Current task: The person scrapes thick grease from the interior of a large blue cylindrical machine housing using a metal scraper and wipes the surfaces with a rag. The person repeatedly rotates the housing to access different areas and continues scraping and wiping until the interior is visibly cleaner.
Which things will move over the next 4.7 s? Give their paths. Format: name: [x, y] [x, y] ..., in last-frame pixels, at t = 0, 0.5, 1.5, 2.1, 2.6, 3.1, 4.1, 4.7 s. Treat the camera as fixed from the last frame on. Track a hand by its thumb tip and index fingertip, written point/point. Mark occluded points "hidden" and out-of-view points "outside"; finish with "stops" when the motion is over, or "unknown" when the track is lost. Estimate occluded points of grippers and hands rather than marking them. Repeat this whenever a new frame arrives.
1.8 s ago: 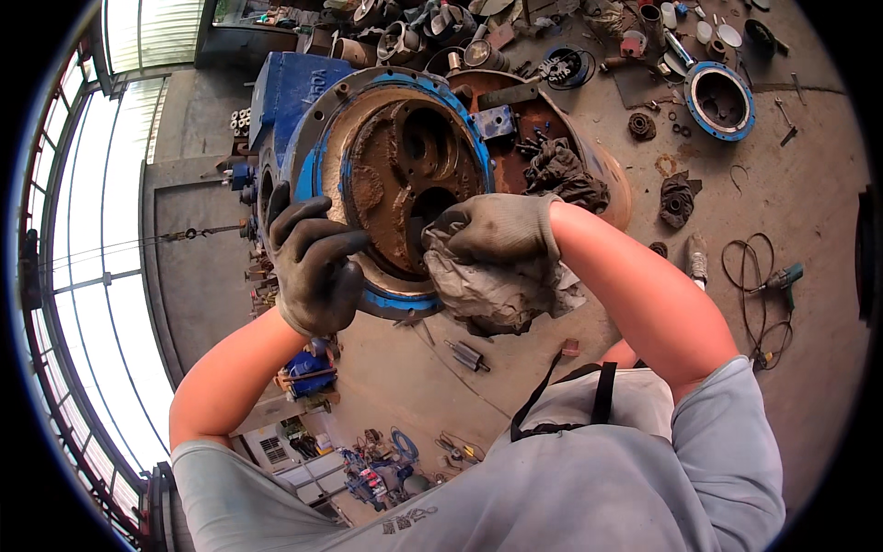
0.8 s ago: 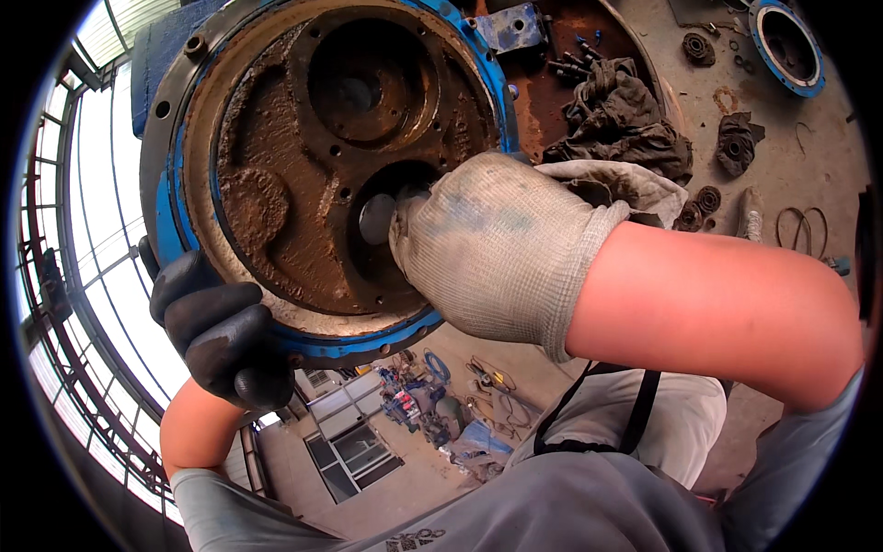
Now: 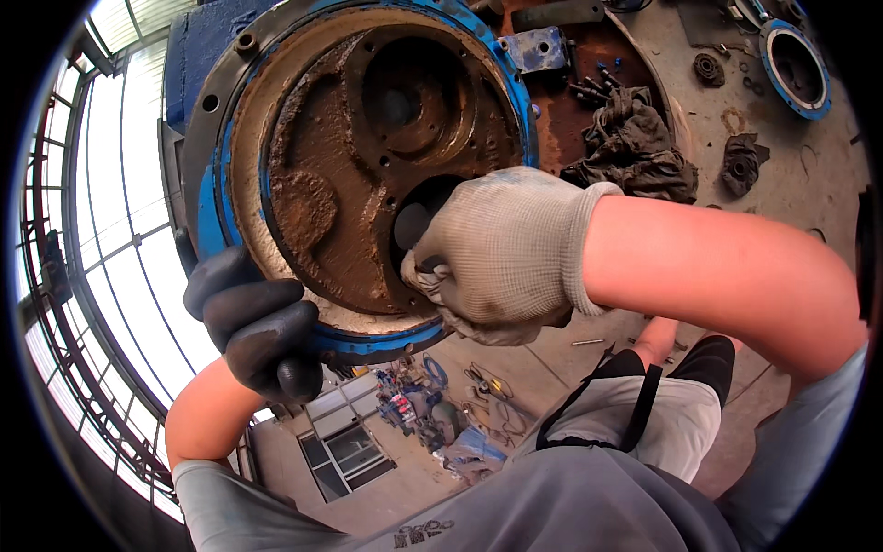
grey grease-stained rag: [476, 317] [456, 338] [621, 260] [619, 255] [628, 257] [611, 258] [621, 262] [629, 253]
left hand: [308, 360]/[303, 315] [296, 356]/[300, 304] [289, 349]/[294, 296] [297, 363]/[301, 311] [297, 359]/[299, 310] [314, 400]/[299, 337] [304, 351]/[305, 304] [316, 335]/[316, 296]
right hand: [467, 276]/[456, 267] [412, 262]/[420, 260] [475, 283]/[447, 248] [467, 295]/[426, 267] [463, 269]/[445, 232] [464, 303]/[419, 265] [455, 277]/[448, 254] [455, 274]/[455, 252]

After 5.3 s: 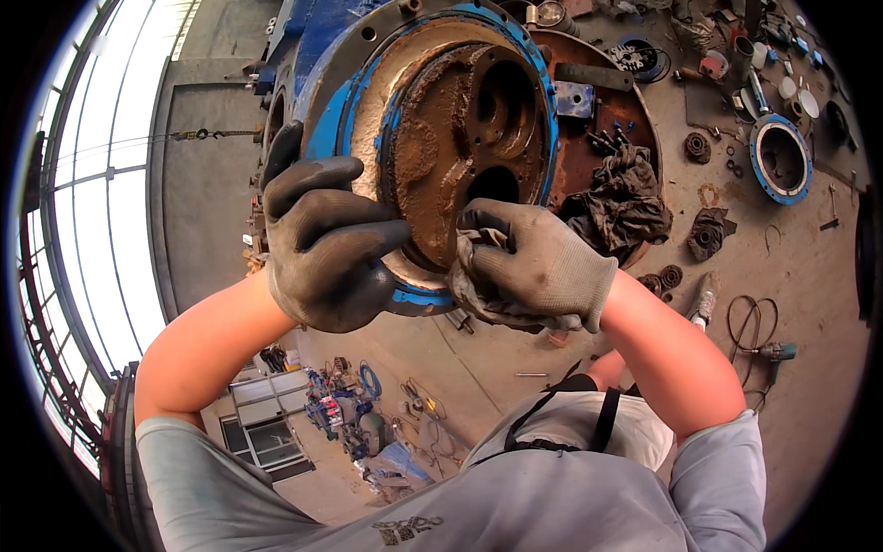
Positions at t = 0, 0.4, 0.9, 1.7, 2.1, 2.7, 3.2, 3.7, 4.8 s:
grey grease-stained rag: [486, 283] [551, 304] [634, 306] [605, 355] [379, 332] [298, 272] [302, 265] stops
flat metal scraper blade: [593, 76] [593, 76] [593, 76] [593, 76] [584, 72] [638, 46] [541, 144] [561, 157] [522, 160]
left hand: [374, 264]/[392, 235] [381, 256]/[398, 229] [394, 335]/[331, 296] [586, 309]/[596, 313] [336, 311]/[358, 322] [295, 234]/[291, 239] [311, 234]/[300, 232] stops
right hand: [470, 250]/[462, 230] [518, 256]/[491, 228] [712, 246]/[656, 156] [647, 357]/[645, 334] [594, 78]/[597, 54] [672, 67]/[662, 68] [581, 139]/[580, 137] [593, 159]/[585, 134] [555, 156]/[546, 147]

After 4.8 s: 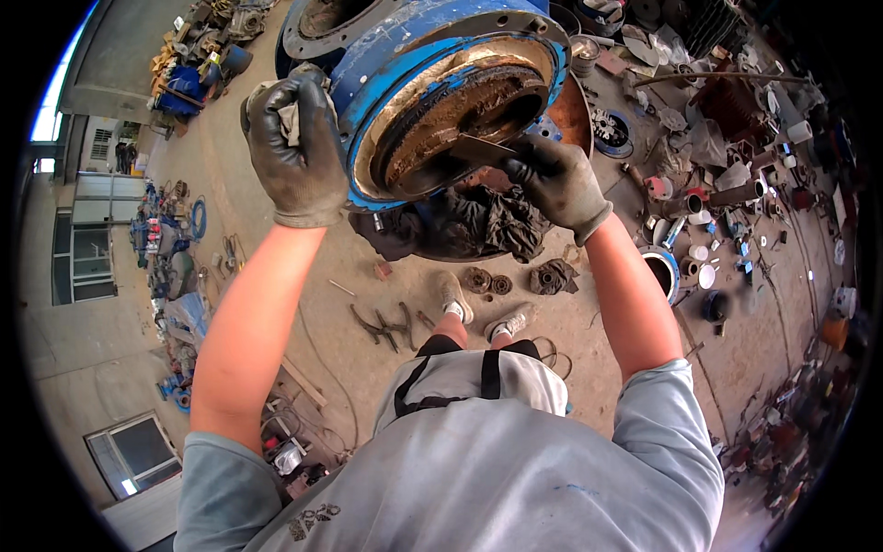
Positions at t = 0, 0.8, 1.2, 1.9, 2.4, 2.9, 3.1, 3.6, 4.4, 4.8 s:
flat metal scraper blade: [488, 152] [456, 158] [446, 159] [494, 181] [503, 143] [484, 151] [491, 149] [492, 156] [499, 155] [479, 173]
left hand: [313, 93]/[306, 87] [318, 92]/[311, 91] [320, 90]/[314, 86] [314, 93]/[306, 85] [312, 89]/[307, 82] [329, 95]/[311, 82] [333, 94]/[313, 80] [322, 89]/[311, 79] stops
right hand: [510, 168]/[508, 155] [495, 165]/[499, 152] [492, 170]/[482, 149] [522, 188]/[518, 176] [548, 160]/[536, 146] [538, 167]/[531, 153] [540, 164]/[531, 153] [537, 169]/[527, 159] [539, 169]/[533, 163] [517, 180]/[511, 176]

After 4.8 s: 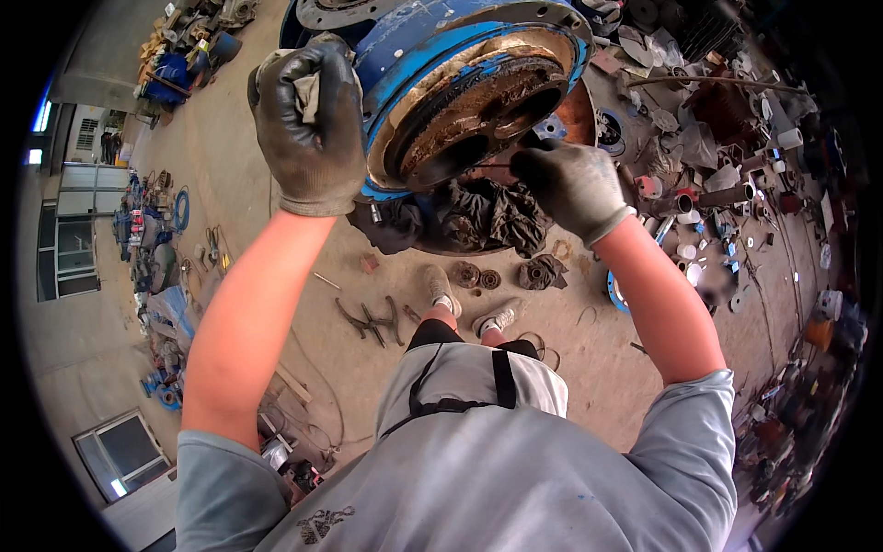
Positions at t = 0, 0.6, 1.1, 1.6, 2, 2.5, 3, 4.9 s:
grey grease-stained rag: [304, 91] [298, 93] [290, 86] [275, 90] [270, 86] [262, 79] [276, 72] [292, 77]
flat metal scraper blade: [497, 166] [458, 191] [442, 203] [434, 207] [425, 208] [414, 205] [414, 200] [419, 195]
left hand: [339, 69]/[326, 61] [323, 67]/[320, 55] [311, 70]/[300, 50] [321, 82]/[285, 45] [315, 73]/[276, 39] [313, 88]/[295, 36] [304, 66]/[308, 35] [314, 70]/[321, 36]
right hand: [528, 175]/[521, 170] [482, 208]/[479, 187] [456, 217]/[460, 202] [448, 218]/[445, 216] [441, 220]/[436, 217] [437, 221]/[431, 220] [429, 219]/[425, 216] [429, 216]/[409, 228]

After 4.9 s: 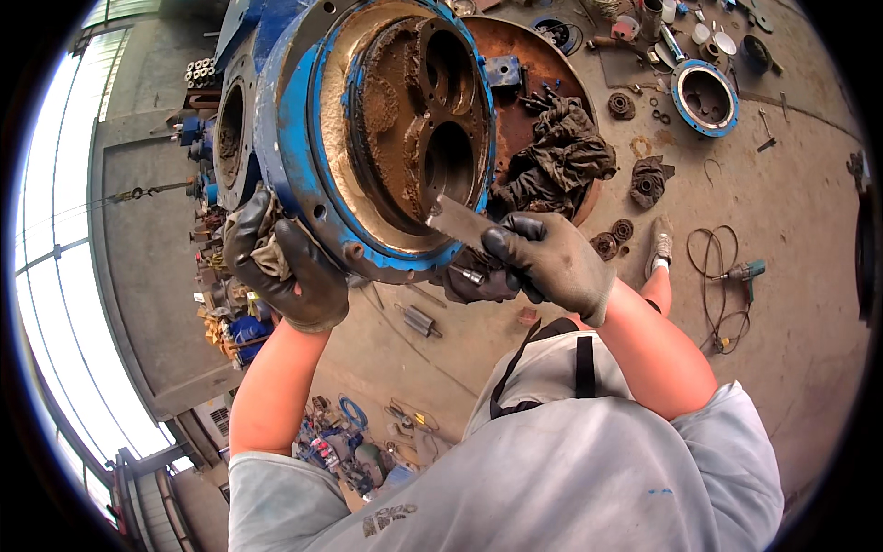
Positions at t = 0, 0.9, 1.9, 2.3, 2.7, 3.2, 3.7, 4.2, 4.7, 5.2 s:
grey grease-stained rag: [269, 248] [273, 246] [336, 371] [636, 225] [573, 163] [573, 169] [578, 173] [616, 223] [589, 246] [685, 179]
flat metal scraper blade: [465, 225] [456, 206] [638, 148] [629, 135] [597, 136] [622, 134] [627, 125] [506, 21] [535, 41] [535, 41]
left hand: [277, 228]/[255, 204] [295, 228]/[266, 207] [382, 296]/[326, 289] [653, 216]/[622, 188] [616, 198]/[590, 167] [612, 196]/[587, 166] [623, 201]/[593, 176] [624, 232]/[581, 210] [508, 281]/[512, 222] [600, 229]/[615, 183]
right hand: [489, 230]/[491, 258] [481, 201]/[473, 255] [665, 159]/[655, 180] [655, 137]/[639, 130] [631, 143]/[597, 140] [653, 125]/[623, 121] [647, 116]/[642, 128] [545, 63]/[512, 46] [658, 82]/[611, 48] [711, 73]/[697, 91]

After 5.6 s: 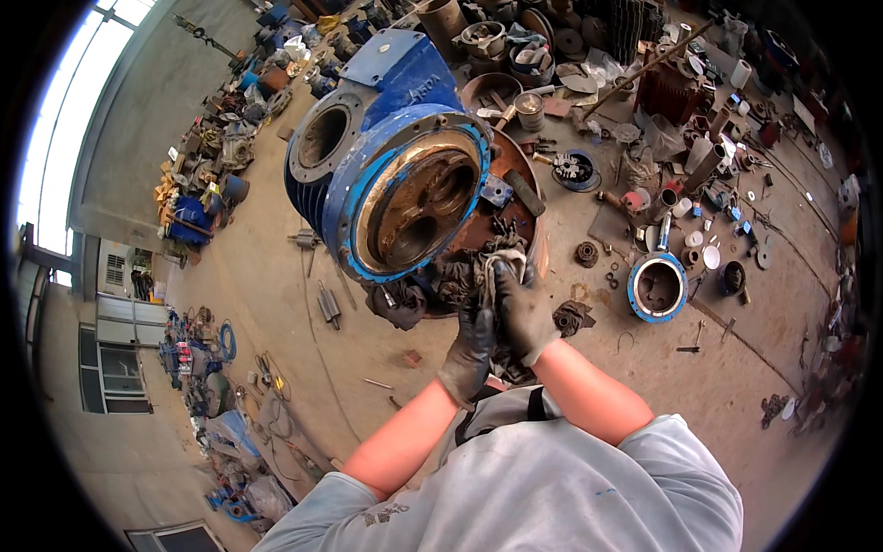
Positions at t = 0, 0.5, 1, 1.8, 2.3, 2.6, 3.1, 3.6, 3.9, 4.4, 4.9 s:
grey grease-stained rag: [499, 283] [473, 246] [452, 269] [457, 272] [459, 259] [493, 275] [479, 295] [483, 271] [459, 274] [456, 274] [479, 272]
left hand: [488, 314]/[500, 287] [490, 306]/[496, 290] [467, 302]/[476, 289] [462, 307]/[471, 296] [449, 292]/[449, 281] [477, 304]/[471, 276] [466, 267]/[473, 257] [465, 289]/[471, 274] [459, 286]/[462, 264] [452, 279]/[459, 250] [468, 297]/[466, 284]
right hand: [500, 266]/[500, 259] [477, 210]/[479, 183] [453, 232]/[455, 193] [448, 219]/[443, 208] [484, 206]/[469, 203] [540, 261]/[524, 244] [495, 323]/[481, 295] [504, 235]/[510, 229] [446, 207]/[449, 183] [450, 211]/[450, 189] [506, 246]/[508, 222]

